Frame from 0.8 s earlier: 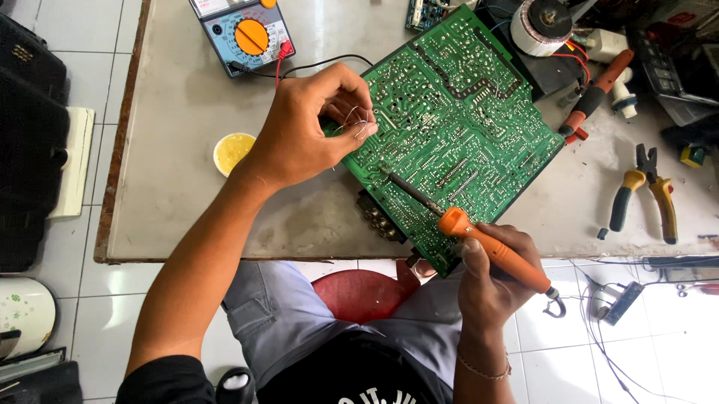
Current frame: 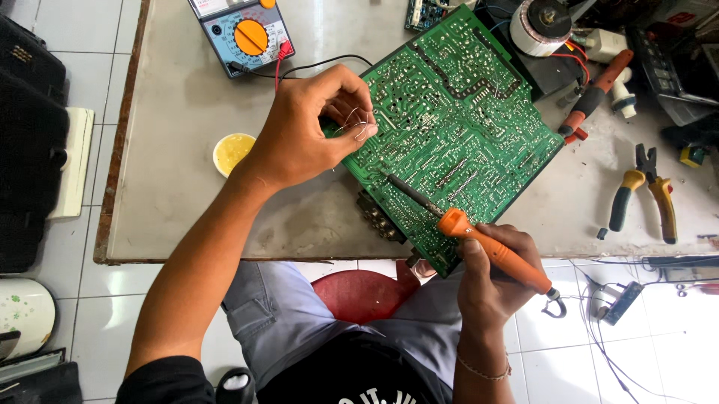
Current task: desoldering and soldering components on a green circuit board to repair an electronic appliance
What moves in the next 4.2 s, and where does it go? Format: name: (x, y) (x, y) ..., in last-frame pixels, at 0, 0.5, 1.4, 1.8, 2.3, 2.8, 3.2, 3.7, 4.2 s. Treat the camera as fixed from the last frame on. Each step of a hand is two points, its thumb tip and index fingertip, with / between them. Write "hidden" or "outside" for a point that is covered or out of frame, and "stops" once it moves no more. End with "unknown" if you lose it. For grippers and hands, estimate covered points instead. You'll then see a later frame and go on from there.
orange soldering iron: (470, 232) (470, 232) (632, 243) (617, 231) (477, 228) stops
thin silver solder wire: (355, 122) (356, 122) (355, 121) (357, 122) (364, 145) (366, 152) stops
left hand: (374, 126)/(365, 113) (374, 127)/(364, 114) (374, 124)/(365, 113) (376, 125)/(367, 114) (371, 148)/(375, 134) (373, 155)/(381, 143) stops
right hand: (473, 236)/(484, 231) (472, 238)/(482, 231) (641, 248)/(636, 250) (625, 234)/(633, 242) (482, 231)/(496, 228) (475, 231)/(491, 230) stops

